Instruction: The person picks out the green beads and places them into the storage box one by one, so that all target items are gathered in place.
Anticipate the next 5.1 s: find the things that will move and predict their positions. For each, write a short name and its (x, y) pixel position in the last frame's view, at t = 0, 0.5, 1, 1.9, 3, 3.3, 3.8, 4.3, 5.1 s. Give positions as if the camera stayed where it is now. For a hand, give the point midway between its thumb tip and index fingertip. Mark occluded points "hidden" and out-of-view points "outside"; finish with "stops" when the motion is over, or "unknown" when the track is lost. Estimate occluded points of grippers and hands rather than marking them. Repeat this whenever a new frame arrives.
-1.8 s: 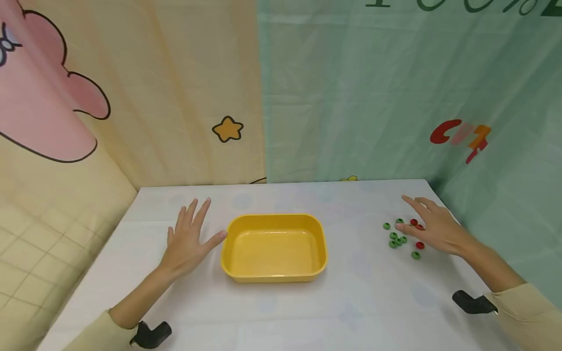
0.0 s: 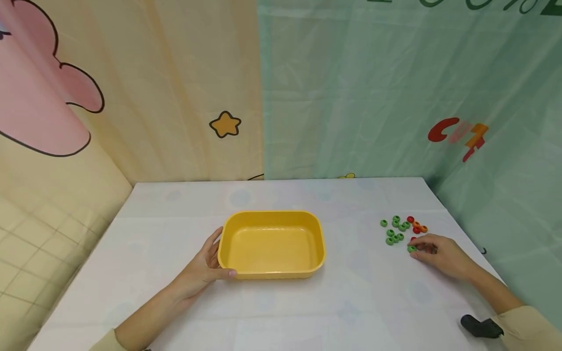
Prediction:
green bead: (411, 249) (407, 244) (392, 233) (343, 215) (283, 216) (271, 218) (252, 220) (243, 236) (236, 239)
right hand: (411, 252) (408, 248) (392, 237) (342, 219) (281, 220) (268, 222) (249, 226) (238, 224) (257, 219)

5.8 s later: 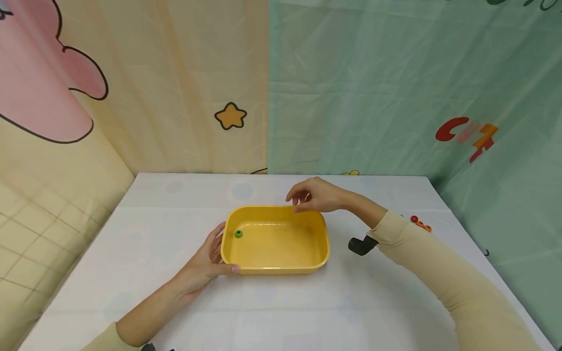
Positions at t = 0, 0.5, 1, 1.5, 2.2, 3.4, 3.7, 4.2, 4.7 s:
green bead: (392, 240) (392, 240) (392, 240) (392, 240) (392, 240) (391, 234) (384, 226) (365, 221) (347, 218)
right hand: (289, 208) (310, 204) (332, 206) (357, 211) (389, 231) (389, 236) (384, 229) (365, 224) (347, 220)

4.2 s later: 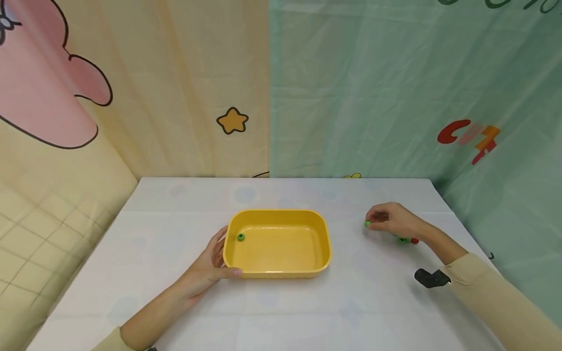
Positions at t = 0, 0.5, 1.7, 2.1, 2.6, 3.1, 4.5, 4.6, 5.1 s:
green bead: (367, 224) (349, 221) (299, 212) (281, 211) (258, 214) (248, 217) (245, 232) stops
right hand: (367, 227) (349, 223) (298, 216) (279, 215) (255, 217) (246, 218) (298, 212) (304, 212) (326, 211)

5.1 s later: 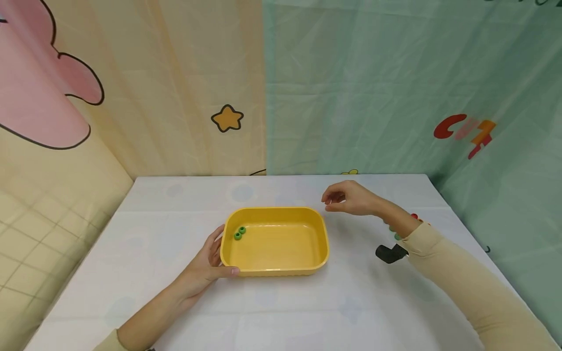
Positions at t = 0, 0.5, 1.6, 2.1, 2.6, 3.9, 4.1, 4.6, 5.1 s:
green bead: (404, 234) (404, 234) (404, 234) (404, 234) (405, 234) (379, 218) (373, 216) (358, 215) (341, 211)
right hand: (323, 208) (346, 211) (396, 226) (406, 236) (403, 238) (378, 220) (372, 218) (357, 217) (340, 214)

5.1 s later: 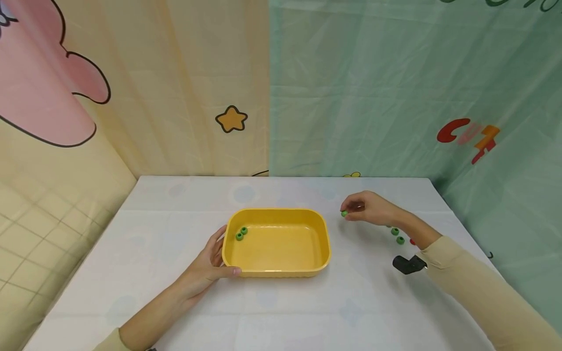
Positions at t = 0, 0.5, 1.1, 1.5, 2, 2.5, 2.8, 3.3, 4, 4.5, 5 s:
green bead: (343, 214) (325, 208) (299, 207) (279, 210) (262, 214) (252, 226) (250, 232) stops
right hand: (342, 216) (322, 210) (296, 209) (277, 213) (260, 216) (248, 214) (255, 213) (266, 213) (289, 210) (315, 207) (340, 207)

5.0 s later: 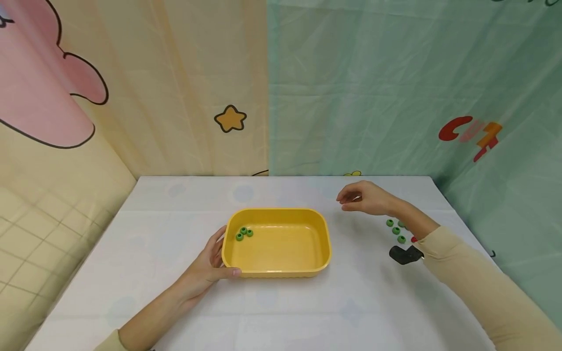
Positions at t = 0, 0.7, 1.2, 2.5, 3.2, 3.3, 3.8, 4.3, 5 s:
green bead: (401, 239) (401, 239) (401, 239) (401, 238) (386, 220) (382, 219) (364, 213) (351, 208) (326, 207)
right hand: (340, 207) (376, 216) (396, 228) (400, 242) (383, 224) (380, 222) (361, 215) (348, 211) (323, 210)

